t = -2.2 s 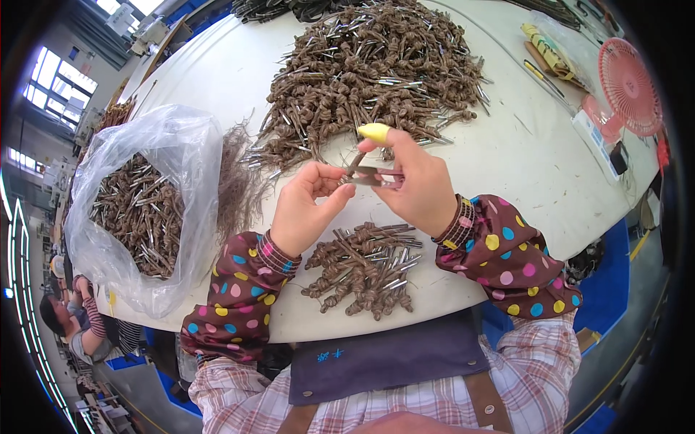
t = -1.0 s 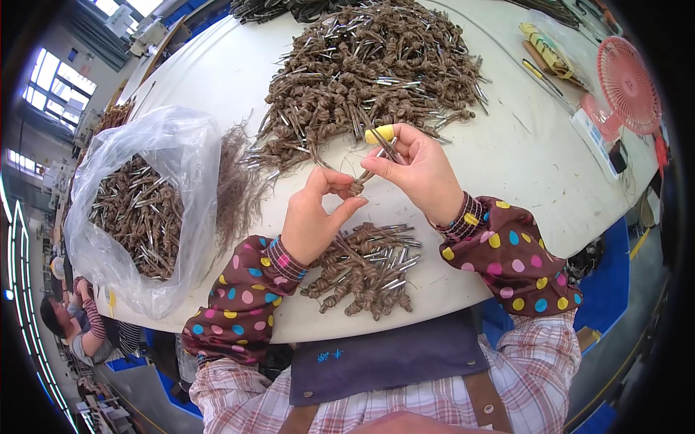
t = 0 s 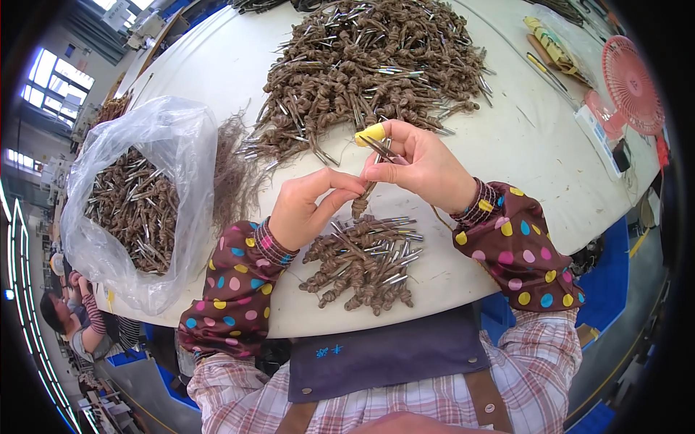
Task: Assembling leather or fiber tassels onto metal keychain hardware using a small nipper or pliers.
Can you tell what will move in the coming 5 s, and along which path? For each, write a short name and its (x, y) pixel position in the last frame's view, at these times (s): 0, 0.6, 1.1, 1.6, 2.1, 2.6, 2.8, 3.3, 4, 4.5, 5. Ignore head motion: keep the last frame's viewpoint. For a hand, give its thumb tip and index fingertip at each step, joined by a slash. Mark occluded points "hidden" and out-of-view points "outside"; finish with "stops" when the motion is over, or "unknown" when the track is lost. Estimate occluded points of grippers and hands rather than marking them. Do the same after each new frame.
small thread snips: (383, 152) (376, 180) (384, 183) (381, 156) (393, 167) (394, 162) (396, 164) (395, 162) (383, 159) (395, 153) (374, 176)
knotted brown cord with metal tips: (366, 192) (342, 167) (350, 175) (354, 182) (361, 181) (361, 174) (362, 176) (363, 172) (354, 174) (370, 183) (342, 161)
left hand: (351, 193)/(354, 188) (333, 174)/(333, 168) (346, 184)/(344, 180) (344, 184)/(342, 179) (346, 210)/(332, 187) (263, 197)/(252, 182) (293, 267)/(281, 219) (291, 190)/(299, 163) (336, 190)/(342, 148) (356, 204)/(369, 189) (342, 186)/(350, 167)
right hand: (367, 172)/(362, 146) (363, 184)/(383, 175) (363, 192)/(383, 182) (367, 178)/(366, 135) (383, 182)/(384, 161) (382, 175)/(385, 158) (385, 174)/(386, 158) (383, 173)/(385, 160) (372, 170)/(382, 187) (371, 162)/(374, 157) (365, 189)/(381, 165)

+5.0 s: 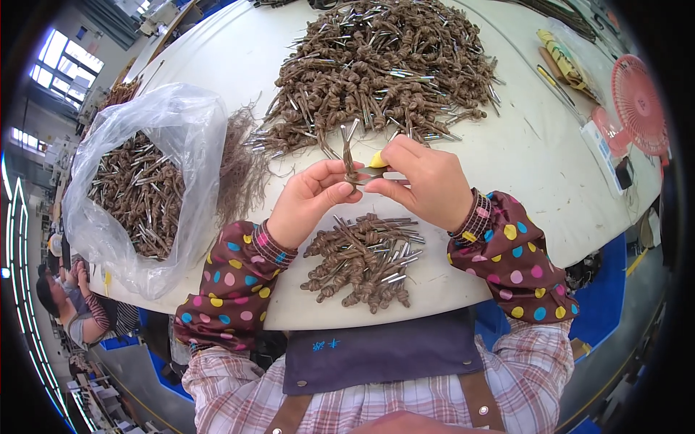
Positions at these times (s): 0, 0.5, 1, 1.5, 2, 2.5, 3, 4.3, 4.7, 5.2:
small thread snips: (380, 176) (373, 181) (387, 167) (379, 179) (370, 184) (382, 169) (404, 137) stops
knotted brown cord with metal tips: (349, 158) (356, 160) (343, 163) (346, 169) (345, 180) (335, 172) (358, 210) hidden hidden hidden
small bunch of knotted brown cords: (363, 260) (363, 260) (363, 260) (363, 260) (363, 260) (363, 260) (363, 260) (238, 167) hidden hidden
knotted brown cord with metal tips: hidden hidden hidden hidden hidden hidden hidden (314, 267) (314, 267) (328, 245)
left hand: (347, 183)/(357, 166) (351, 188)/(362, 169) (350, 190)/(346, 172) (357, 197)/(342, 176) (357, 198)/(343, 178) (353, 200)/(343, 177) (340, 223)/(349, 201) (243, 184)/(247, 134) (148, 195)/(126, 158) (315, 265)/(329, 235)
right hand: (370, 188)/(387, 165) (372, 189)/(390, 176) (375, 172)/(392, 161) (371, 187)/(391, 175) (369, 191)/(392, 183) (370, 179)/(382, 161) (387, 143)/(387, 130) (398, 140)/(396, 139) stops

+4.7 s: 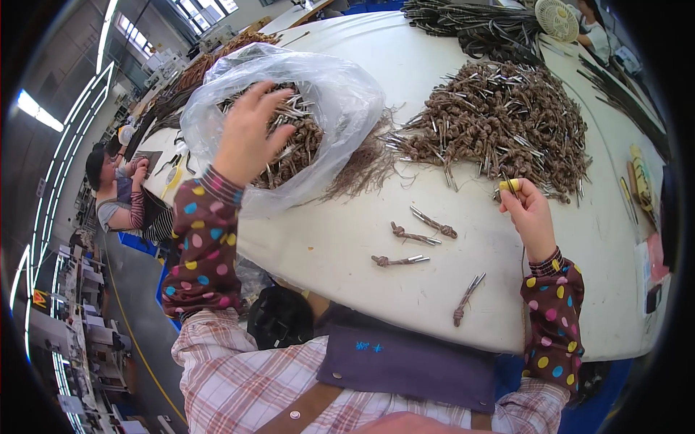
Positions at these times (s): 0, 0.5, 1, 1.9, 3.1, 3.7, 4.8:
small thread snips: (514, 191) (512, 192) (513, 191) (528, 187) (560, 183) (514, 190) (562, 198)
knotted brown cord with metal tips: (434, 224) (434, 224) (440, 222) (489, 282) hidden hidden hidden
knotted brown cord with metal tips: (413, 235) (414, 236) (430, 231) hidden hidden hidden hidden
knotted brown cord with metal tips: (397, 261) (413, 250) (430, 236) hidden hidden hidden hidden
large heap of knotted brown cords: (502, 126) (502, 126) (502, 126) (502, 126) (515, 132) (519, 132) (505, 139)
left hand: (288, 130)/(288, 89) (394, 262)/(418, 243) (411, 232)/(434, 212) (466, 293)/(476, 273) (426, 159)/(434, 116) (454, 142)/(452, 114) (465, 179)/(463, 135)
right hand: (502, 192)/(501, 190) (502, 194)/(501, 192) (500, 194)/(498, 191) (510, 184)/(507, 183) (541, 190)/(553, 167) (492, 203)/(501, 175) (553, 200)/(563, 193)

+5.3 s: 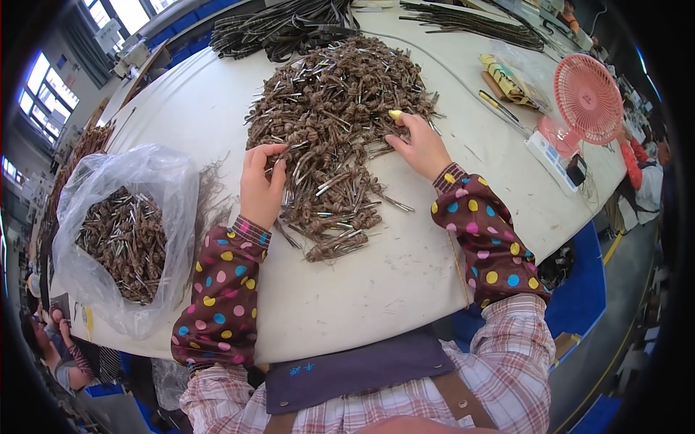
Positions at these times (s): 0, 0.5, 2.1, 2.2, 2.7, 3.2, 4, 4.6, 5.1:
small thread snips: (400, 129) (373, 152) (368, 175) (375, 181) (382, 199) stops
left hand: (285, 167)/(282, 150) (290, 184)/(283, 155) (303, 233)/(309, 221) (334, 237)/(339, 228) (341, 235)/(341, 228) (341, 240)/(345, 233) (324, 242)/(330, 234) (328, 244)/(332, 235) (331, 239)/(335, 232)
right hand: (389, 137)/(395, 115) (365, 163)/(361, 153) (358, 181)/(353, 161) (380, 170)/(371, 163) (447, 168)/(446, 135) (458, 224)/(456, 186) (562, 348)/(628, 301) unknown

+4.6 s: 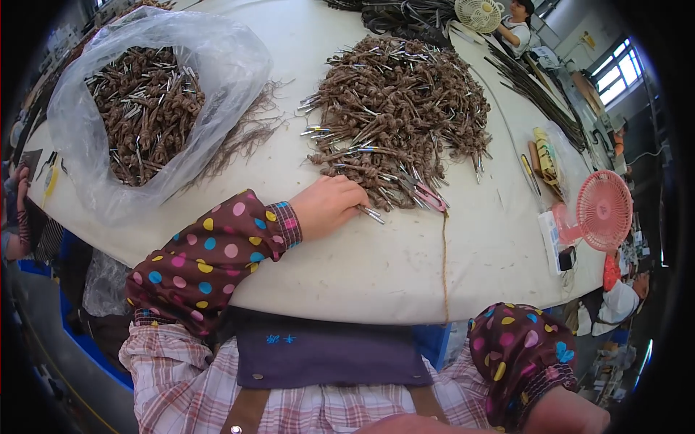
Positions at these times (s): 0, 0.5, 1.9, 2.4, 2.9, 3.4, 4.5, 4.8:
small thread snips: (427, 195) (427, 195) (412, 189) (404, 194) (404, 200) (396, 208) (419, 202) (397, 206)
knotted brown cord with frayed threads: hidden hidden (378, 190) (374, 196) (371, 198) (360, 211) (375, 205) (373, 214)
left hand: (360, 212)/(367, 206) (365, 210)/(371, 205) (355, 201)/(365, 149) (355, 199)/(363, 180) (349, 197)/(356, 183) (341, 205)/(348, 199) (351, 209)/(357, 190) (359, 221)/(358, 203)

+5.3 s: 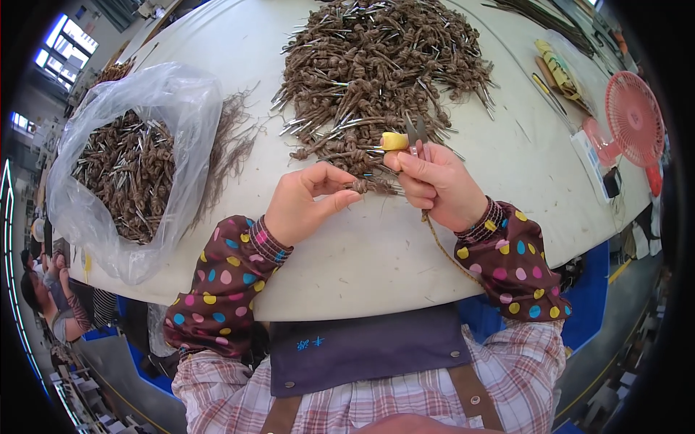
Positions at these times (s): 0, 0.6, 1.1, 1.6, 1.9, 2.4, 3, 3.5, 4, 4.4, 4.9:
small thread snips: (418, 146) (395, 170) (390, 174) (399, 168) (396, 168) (418, 151) (406, 165) (398, 167) (399, 168) (386, 178) (373, 180)
knotted brown cord with frayed threads: (375, 187) (377, 180) (375, 181) (377, 179) (375, 181) (390, 163) (375, 177) (371, 179) (375, 180) (362, 183) (364, 187)
left hand: (355, 197)/(351, 185) (350, 188)/(349, 169) (343, 180)/(345, 177) (339, 177)/(348, 155) (350, 191)/(356, 182) (456, 362)/(485, 366) (341, 202)/(352, 180) (350, 189)/(351, 170) (359, 178)/(352, 170) (342, 178)/(337, 174) (350, 182)/(340, 176)
right hand: (398, 162)/(389, 167) (375, 191)/(375, 168) (369, 194)/(370, 167) (381, 181)/(372, 167) (381, 185)/(371, 172) (393, 167)/(381, 157) (383, 186)/(377, 167) (374, 184)/(368, 173) (380, 186)/(374, 171) (375, 184)/(390, 166) (376, 188)/(393, 183)

